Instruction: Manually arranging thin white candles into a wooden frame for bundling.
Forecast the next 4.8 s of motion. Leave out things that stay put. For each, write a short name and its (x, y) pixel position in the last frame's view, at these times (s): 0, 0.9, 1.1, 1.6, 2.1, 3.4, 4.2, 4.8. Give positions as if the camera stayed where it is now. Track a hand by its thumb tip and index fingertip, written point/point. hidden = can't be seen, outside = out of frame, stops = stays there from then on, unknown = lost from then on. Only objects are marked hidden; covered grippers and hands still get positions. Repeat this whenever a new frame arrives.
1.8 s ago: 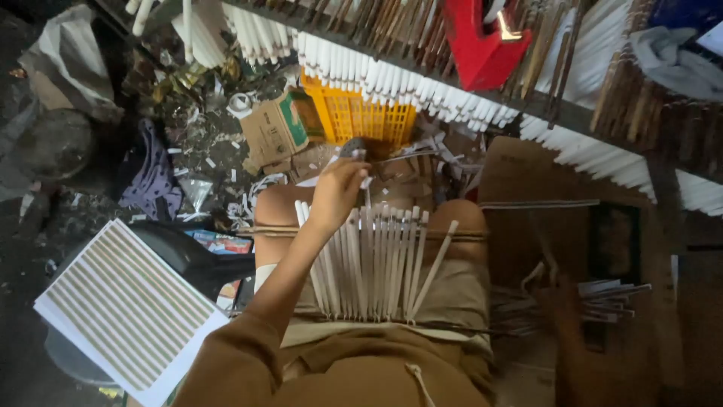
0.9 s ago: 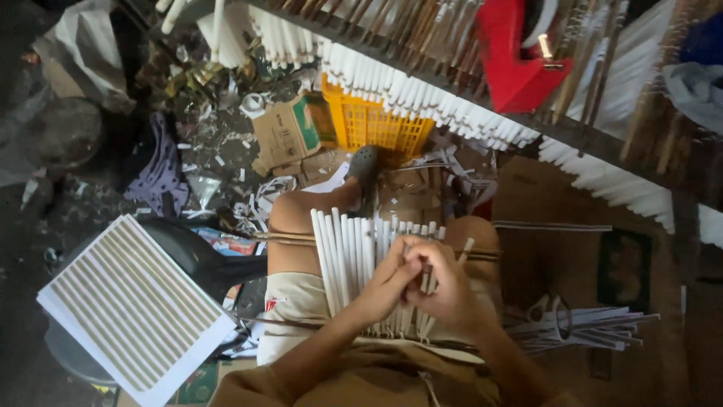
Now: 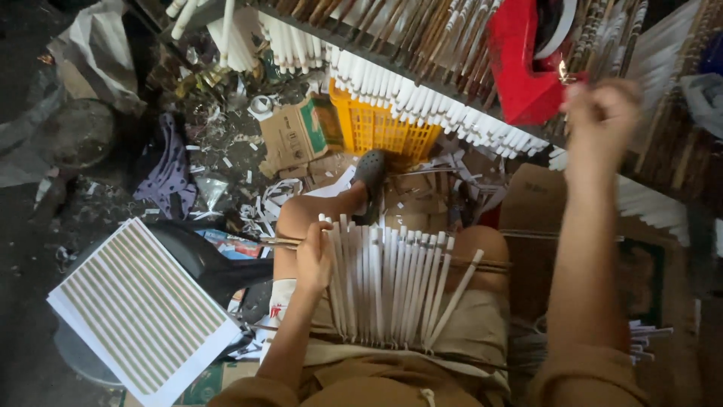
small stack of paper labels: (325, 226) (328, 225) (339, 228) (391, 256) (393, 274) hidden (414, 259) (403, 257)
piece of clear tape: hidden (581, 90) (573, 121) (404, 241) (404, 261) (438, 246) (407, 260) hidden
left hand: (323, 231)/(331, 228) (324, 236)/(334, 227) (353, 233)/(345, 216) (384, 245)/(403, 227) (384, 254)/(398, 256) (422, 275)/(422, 241) (419, 287)/(415, 267) (408, 259)/(412, 248)
right hand: (571, 89)/(576, 109) (563, 94)/(636, 55) (519, 164)/(531, 147) (386, 264)/(394, 271) (398, 270)/(400, 261) (446, 250)/(455, 247) (414, 267)/(422, 267) (410, 278)/(454, 222)

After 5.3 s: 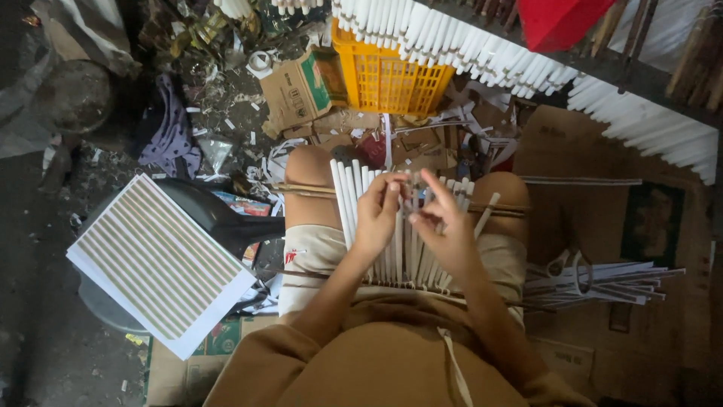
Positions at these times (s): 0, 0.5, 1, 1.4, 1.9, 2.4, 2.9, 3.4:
piece of clear tape: (416, 192) (457, 186) (458, 186) (445, 182) (431, 189) (425, 197) hidden hidden
left hand: (392, 184)/(405, 178) (413, 207)/(415, 203) (400, 212)/(401, 197) (422, 213)/(423, 175) (437, 207)/(430, 187) (427, 213)/(434, 199) (400, 186)/(401, 208) (406, 191)/(406, 209)
right hand: (414, 220)/(425, 171) (455, 195)/(450, 197) (463, 193)/(463, 187) (453, 184)/(459, 177) (426, 195)/(435, 188) (423, 207)/(430, 194) (619, 18)/(617, 8) (602, 1)/(597, 13)

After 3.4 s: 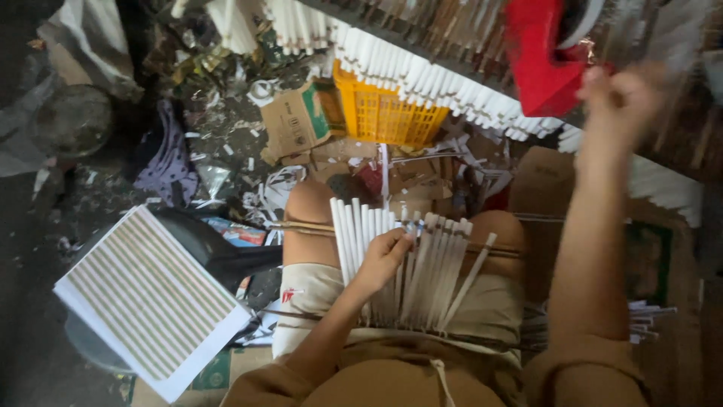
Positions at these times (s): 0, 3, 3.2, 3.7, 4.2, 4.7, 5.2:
piece of clear tape: hidden hidden hidden hidden hidden (418, 213) (439, 215)
left hand: (410, 234)/(409, 251) (402, 234)/(405, 242) (404, 236)/(406, 244) (403, 243)/(409, 243) (394, 216)/(396, 201) (394, 216)/(412, 206) (395, 252)/(398, 242)
right hand: (598, 67)/(594, 77) outside (640, 31)/outside (597, 8)/outside (467, 205)/(471, 204) (410, 241)/(422, 251) (444, 223)/(447, 231)

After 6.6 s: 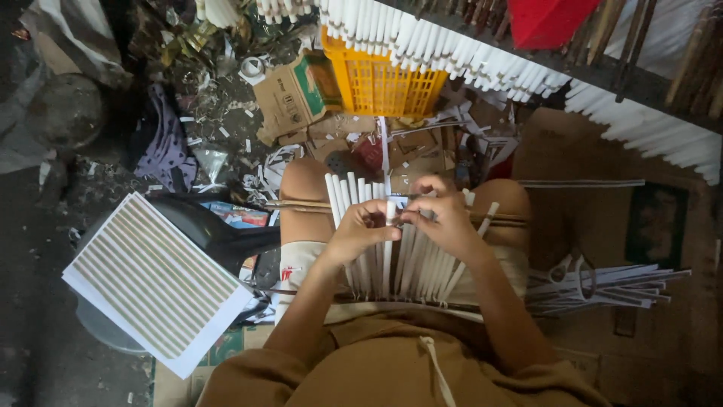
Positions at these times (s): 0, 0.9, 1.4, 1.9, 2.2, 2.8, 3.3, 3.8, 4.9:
small stack of paper labels: (399, 203) (402, 203) (394, 205) (382, 204) (389, 202) (400, 201) (398, 200) (388, 203) (392, 204)
piece of clear tape: hidden (399, 189) (440, 187) (425, 195) (417, 196) (396, 213) hidden hidden hidden
left hand: (407, 234)/(402, 217) (386, 195)/(399, 173) (386, 219)/(389, 215) (395, 226)/(397, 186) (413, 223)/(406, 205) (412, 236)/(406, 216) (400, 214)/(412, 211) (375, 214)/(370, 233) (376, 215)/(371, 228)
right hand: (401, 214)/(411, 214) (393, 230)/(407, 167) (444, 195)/(444, 186) (434, 199)/(435, 191) (420, 199)/(422, 189) (408, 214)/(405, 206) (398, 213)/(413, 165) outside (591, 4)/outside

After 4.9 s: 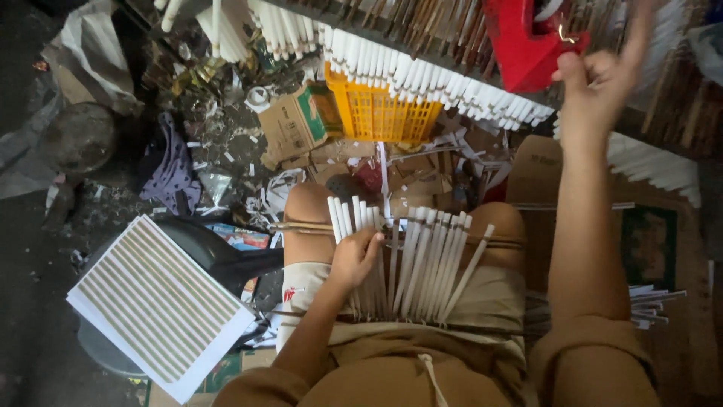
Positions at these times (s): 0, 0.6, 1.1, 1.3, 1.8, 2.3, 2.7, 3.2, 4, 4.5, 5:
piece of clear tape: hidden (407, 206) (394, 224) (401, 221) (436, 217) (414, 217) (411, 222) (383, 235) hidden hidden hidden
piece of clear tape: hidden hidden hidden hidden hidden hidden hidden hidden (390, 214) (415, 215) (406, 215)
left hand: (378, 236)/(374, 249) (370, 214)/(379, 202) (366, 220)/(388, 213) (371, 220)/(391, 213) (381, 244)/(379, 223) (404, 247)/(396, 223) (410, 246)/(403, 226) (400, 255)/(394, 239) (374, 217)/(382, 189) (379, 238)/(380, 230) (402, 242)/(396, 222)
right hand: (567, 48)/(645, 8) (421, 242)/(418, 239) (390, 250)/(401, 251) (403, 237)/(408, 232) (440, 226)/(439, 228) (418, 222)/(428, 216) (401, 230)/(409, 222) (392, 238)/(398, 239) (389, 249)/(398, 195) (420, 216)/(417, 212) (409, 220)/(411, 210)

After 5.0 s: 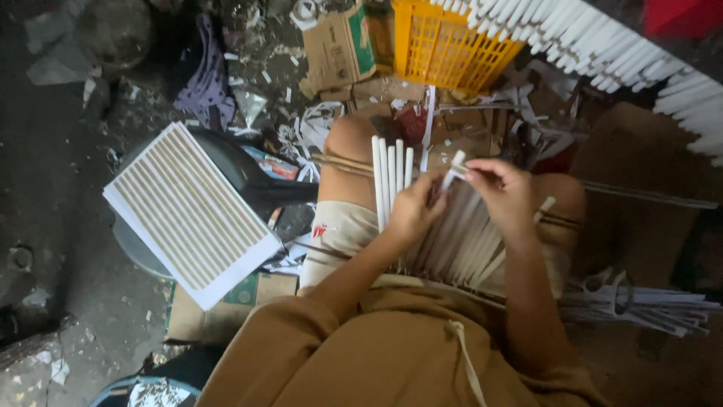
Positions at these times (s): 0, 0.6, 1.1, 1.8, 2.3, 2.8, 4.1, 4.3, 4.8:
red tape dispenser: (683, 16) (683, 16) (683, 16) outside stops
piece of clear tape: (459, 170) (446, 184) hidden hidden hidden hidden hidden hidden hidden
left hand: (447, 197)/(446, 175) (457, 207)/(457, 187) (450, 176)/(450, 181) (436, 182)/(440, 184) (439, 187)/(441, 185) (443, 188)/(444, 189) (437, 194)/(440, 195) (436, 194)/(440, 195) (436, 183)/(432, 193)
right hand: (461, 176)/(466, 165) (453, 188)/(454, 180) (596, 94)/(623, 84) outside outside (555, 11)/outside outside outside outside

